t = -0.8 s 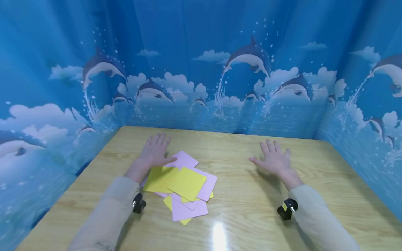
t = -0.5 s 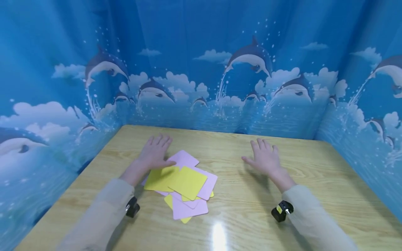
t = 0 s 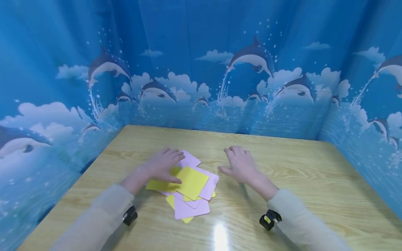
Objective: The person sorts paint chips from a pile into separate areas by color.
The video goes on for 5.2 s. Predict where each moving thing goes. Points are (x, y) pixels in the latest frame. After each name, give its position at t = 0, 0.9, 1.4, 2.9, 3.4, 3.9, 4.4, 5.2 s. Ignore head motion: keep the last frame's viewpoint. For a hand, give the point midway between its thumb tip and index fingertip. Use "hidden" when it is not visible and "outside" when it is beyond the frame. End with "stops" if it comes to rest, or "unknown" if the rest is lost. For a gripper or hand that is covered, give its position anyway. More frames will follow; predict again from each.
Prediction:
yellow paint chip: (190, 183) (189, 184) (189, 184) (200, 175) (218, 169) (237, 161) (245, 161) (249, 166)
left hand: (182, 169) (185, 181) (187, 182) (195, 176) (209, 169) (228, 162) (236, 162) (241, 168)
right hand: (222, 159) (192, 187) (192, 188) (204, 179) (224, 172) (243, 164) (250, 163) (252, 167)

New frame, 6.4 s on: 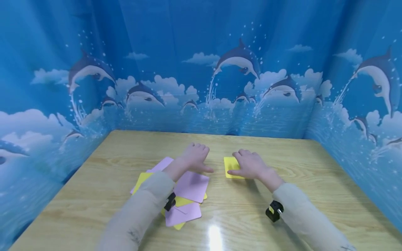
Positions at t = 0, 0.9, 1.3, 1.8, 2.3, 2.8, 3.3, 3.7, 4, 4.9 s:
pink paint chip: (192, 187) (192, 187) (189, 186) (189, 185) (187, 182) (196, 177) (218, 184) (233, 191) (238, 196) (238, 196)
left hand: (210, 162) (186, 179) (185, 186) (186, 186) (185, 184) (195, 182) (216, 189) (229, 195) (232, 201) (233, 202)
right hand: (230, 164) (201, 181) (195, 190) (196, 191) (196, 188) (207, 182) (229, 188) (241, 194) (245, 198) (246, 201)

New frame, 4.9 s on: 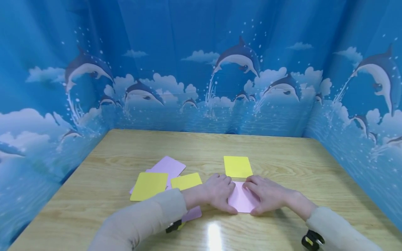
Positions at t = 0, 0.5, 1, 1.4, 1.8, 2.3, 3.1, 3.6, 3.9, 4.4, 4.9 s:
yellow paint chip: (187, 183) (187, 183) (187, 183) (187, 183) (187, 183) (189, 194) (186, 195) (187, 194) (188, 190) (198, 184) (213, 178)
left hand: (233, 201) (231, 195) (209, 185) (194, 185) (186, 188) (182, 193) (181, 194) (182, 193) (184, 190) (192, 185) (204, 180)
right hand: (247, 200) (240, 190) (224, 179) (211, 178) (200, 181) (193, 187) (192, 189) (191, 189) (193, 188) (202, 182) (216, 177)

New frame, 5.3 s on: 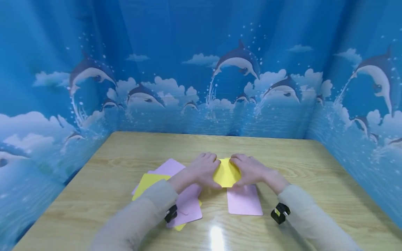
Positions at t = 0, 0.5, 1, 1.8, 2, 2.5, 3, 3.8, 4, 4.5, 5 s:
yellow paint chip: (226, 172) (238, 167) (241, 166) (239, 166) (236, 168) stops
left hand: (219, 175) (230, 169) (234, 168) (230, 166) (224, 161) (206, 161) (187, 166) (163, 177) (157, 180) (148, 187) (148, 189)
right hand: (230, 173) (241, 169) (242, 168) (241, 167) (239, 164) (225, 164) (206, 166) (176, 179) (171, 180) (158, 188) (156, 194)

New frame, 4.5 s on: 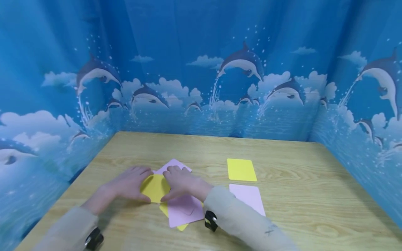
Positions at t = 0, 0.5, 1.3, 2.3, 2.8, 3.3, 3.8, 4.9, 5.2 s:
yellow paint chip: (155, 188) (156, 188) (155, 189) (170, 178) (190, 171) (210, 170) (226, 167) (244, 168) (245, 169)
left hand: (151, 187) (152, 188) (152, 189) (165, 180) (180, 176) (200, 173) (216, 169) (235, 169) (236, 170)
right hand: (162, 188) (159, 194) (161, 193) (179, 180) (196, 174) (215, 173) (230, 169) (245, 169) (246, 170)

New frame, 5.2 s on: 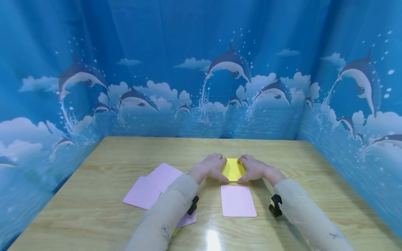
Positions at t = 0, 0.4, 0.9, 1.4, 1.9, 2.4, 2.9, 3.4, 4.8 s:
left hand: (227, 171) (227, 172) (218, 164) (201, 162) (180, 165) (165, 172) (161, 177) (160, 178) (163, 180)
right hand: (236, 171) (236, 171) (234, 165) (222, 162) (209, 163) (197, 164) (185, 167) (173, 175) (172, 182)

